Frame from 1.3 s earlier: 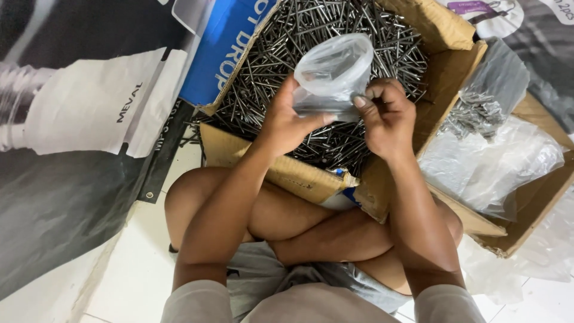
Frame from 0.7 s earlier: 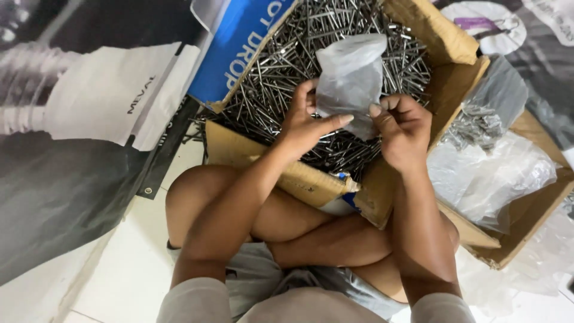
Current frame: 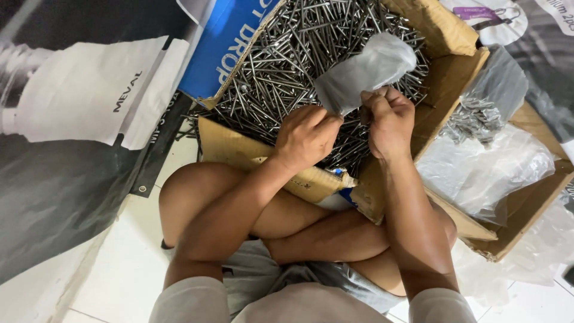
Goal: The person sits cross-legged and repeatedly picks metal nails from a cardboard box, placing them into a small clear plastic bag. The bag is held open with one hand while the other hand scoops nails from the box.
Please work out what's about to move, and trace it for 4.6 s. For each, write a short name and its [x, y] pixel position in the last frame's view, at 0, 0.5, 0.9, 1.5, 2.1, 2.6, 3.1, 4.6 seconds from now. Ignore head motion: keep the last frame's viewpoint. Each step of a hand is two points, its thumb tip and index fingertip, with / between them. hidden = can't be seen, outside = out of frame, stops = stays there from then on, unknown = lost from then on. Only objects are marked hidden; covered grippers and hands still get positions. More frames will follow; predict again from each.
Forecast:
small clear plastic bag with nails: [362, 75] [361, 73] [358, 72] [354, 72] [365, 76] [318, 85] [326, 94] [334, 98]
left hand: [335, 120]/[337, 124] [336, 120]/[340, 120] [334, 120]/[337, 120] [337, 118]/[331, 103] [349, 126]/[336, 111] [326, 122]/[316, 116] [327, 98]/[332, 94] [320, 91]/[321, 89]
right hand: [365, 93]/[369, 104] [364, 97]/[362, 102] [356, 95]/[362, 106] [352, 101]/[359, 103] [362, 100]/[370, 106] [338, 108]/[356, 81] [320, 126]/[330, 86] [332, 125]/[344, 110]

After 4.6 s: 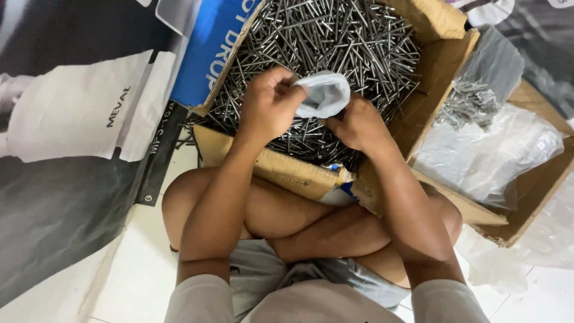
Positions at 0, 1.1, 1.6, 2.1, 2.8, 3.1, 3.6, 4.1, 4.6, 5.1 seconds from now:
small clear plastic bag with nails: [321, 96] [333, 47] [319, 60] [329, 96] [330, 102] [331, 104] [331, 96] [323, 127] [339, 84] [341, 58]
left hand: [304, 90]/[305, 89] [314, 97]/[313, 81] [322, 90]/[321, 87] [307, 112]/[307, 110] [322, 103]/[303, 81] [319, 97]/[308, 89] [299, 125]/[306, 75] [303, 104]/[310, 102] [322, 95]/[315, 85] [324, 104]/[312, 75]
right hand: [323, 122]/[334, 107] [379, 81]/[380, 74] [366, 88]/[365, 83] [356, 93]/[357, 88] [351, 124]/[349, 77] [361, 85]/[361, 83] [357, 88]/[359, 89] [374, 92]/[362, 62] [332, 125]/[333, 113] [338, 116]/[343, 98]

